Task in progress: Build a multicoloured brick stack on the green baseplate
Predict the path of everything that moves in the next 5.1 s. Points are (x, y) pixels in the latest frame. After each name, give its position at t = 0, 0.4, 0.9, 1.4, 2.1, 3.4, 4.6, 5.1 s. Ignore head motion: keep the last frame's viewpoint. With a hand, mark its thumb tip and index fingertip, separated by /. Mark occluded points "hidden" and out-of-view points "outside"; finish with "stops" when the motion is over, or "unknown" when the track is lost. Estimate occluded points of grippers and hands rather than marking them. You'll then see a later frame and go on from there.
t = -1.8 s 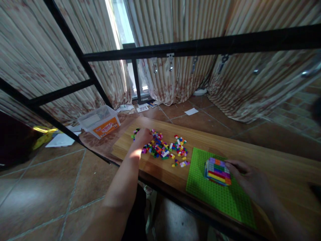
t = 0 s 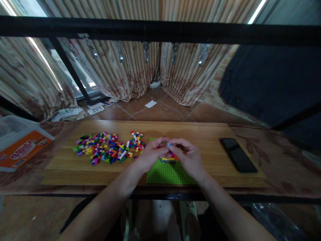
light blue brick: (169, 144) (178, 143) (175, 144) hidden hidden hidden hidden hidden
left hand: (172, 148)/(171, 143) (157, 141)/(159, 139) (164, 148)/(173, 143) (166, 154)/(175, 147) (140, 140)/(146, 137) (122, 140)/(125, 139) (164, 150)/(166, 150) (161, 145)/(163, 146)
right hand: (172, 147)/(170, 143) (178, 144)/(177, 140) (174, 147)/(172, 142) (174, 147)/(172, 140) (174, 149)/(173, 141) (178, 145)/(177, 139) (167, 148)/(164, 149) (167, 146)/(164, 147)

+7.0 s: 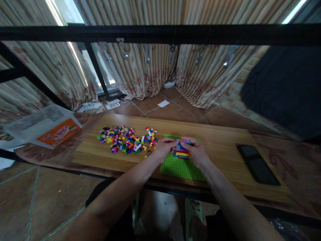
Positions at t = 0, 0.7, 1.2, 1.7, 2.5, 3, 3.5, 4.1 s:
left hand: (181, 142)/(177, 143) (146, 130)/(145, 132) (158, 136)/(157, 139) (170, 142)/(169, 144) (178, 143)/(176, 144) (177, 139)/(175, 142) (125, 132)/(125, 130) (124, 141)/(128, 139)
right hand: (180, 143)/(181, 139) (183, 139)/(182, 141) (179, 140)/(182, 140) (179, 140)/(182, 139) (179, 140)/(181, 140) (183, 139)/(181, 140) (187, 138)/(183, 141) (186, 139)/(182, 141)

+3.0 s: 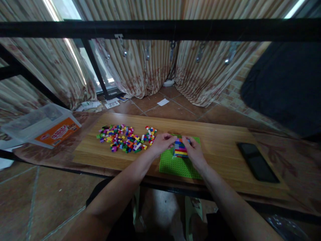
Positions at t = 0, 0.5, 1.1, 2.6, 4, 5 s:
long blue brick: hidden hidden hidden (156, 135) (176, 143) (178, 145)
left hand: (178, 138)/(175, 141) (125, 131)/(125, 130) (124, 141)/(128, 138) (157, 136)/(155, 137) (176, 143)/(176, 146) (177, 144)/(176, 144)
right hand: (183, 138)/(181, 139) (188, 137)/(183, 140) (187, 138)/(183, 140) (183, 139)/(182, 135) (178, 145)/(174, 140) (180, 142)/(180, 138)

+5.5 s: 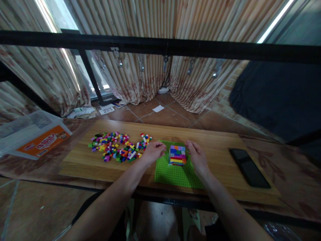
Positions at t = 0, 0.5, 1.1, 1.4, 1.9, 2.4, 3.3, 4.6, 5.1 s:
left hand: (166, 146)/(166, 150) (133, 141)/(133, 143) (129, 159)/(137, 155) (130, 156)/(134, 154) (128, 160)/(136, 156) (128, 153)/(133, 151) (135, 147)/(140, 144) (176, 143)/(177, 145) (170, 147)/(172, 146)
right hand: (188, 142)/(184, 142) (178, 152)/(179, 142) (174, 161)/(174, 146) (173, 161)/(173, 146) (173, 161)/(173, 146) (173, 161)/(172, 146) (172, 161)/(173, 147) (184, 149)/(181, 145) (189, 149)/(185, 150)

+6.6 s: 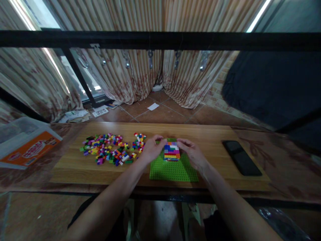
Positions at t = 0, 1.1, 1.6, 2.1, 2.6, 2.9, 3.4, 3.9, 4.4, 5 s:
white brick: hidden hidden hidden hidden hidden hidden (172, 148) (182, 149) (180, 150) (179, 150)
left hand: (164, 140)/(164, 141) (137, 141)/(140, 140) (138, 146)/(140, 146) (140, 147)/(141, 146) (144, 146)/(142, 148) (141, 142)/(141, 145) (169, 149)/(171, 149) (170, 149)/(174, 148) (164, 148)/(166, 144) (165, 148)/(166, 145)
right hand: (178, 143)/(178, 141) (184, 139)/(183, 143) (184, 140)/(183, 143) (182, 141)/(181, 143) (181, 141)/(180, 143) (183, 139)/(182, 142) (178, 146)/(174, 147) (183, 154)/(182, 151) (178, 150)/(180, 149) (177, 148)/(179, 149)

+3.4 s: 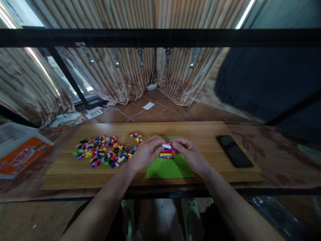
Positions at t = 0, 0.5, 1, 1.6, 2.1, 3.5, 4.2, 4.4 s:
white brick: (167, 146) (178, 146) (176, 147) stops
left hand: (164, 147)/(167, 147) (166, 147)/(169, 146) (160, 146)/(162, 142) (161, 147)/(162, 143) (161, 147)/(162, 143) (130, 145)/(134, 146) (119, 162)/(121, 161) (122, 161)/(124, 160)
right hand: (173, 144)/(170, 144) (179, 151)/(178, 148) (174, 148)/(175, 146) (172, 146)/(175, 147) (172, 146)/(175, 146) (178, 137)/(179, 142) (177, 142)/(178, 145) (176, 142)/(176, 145)

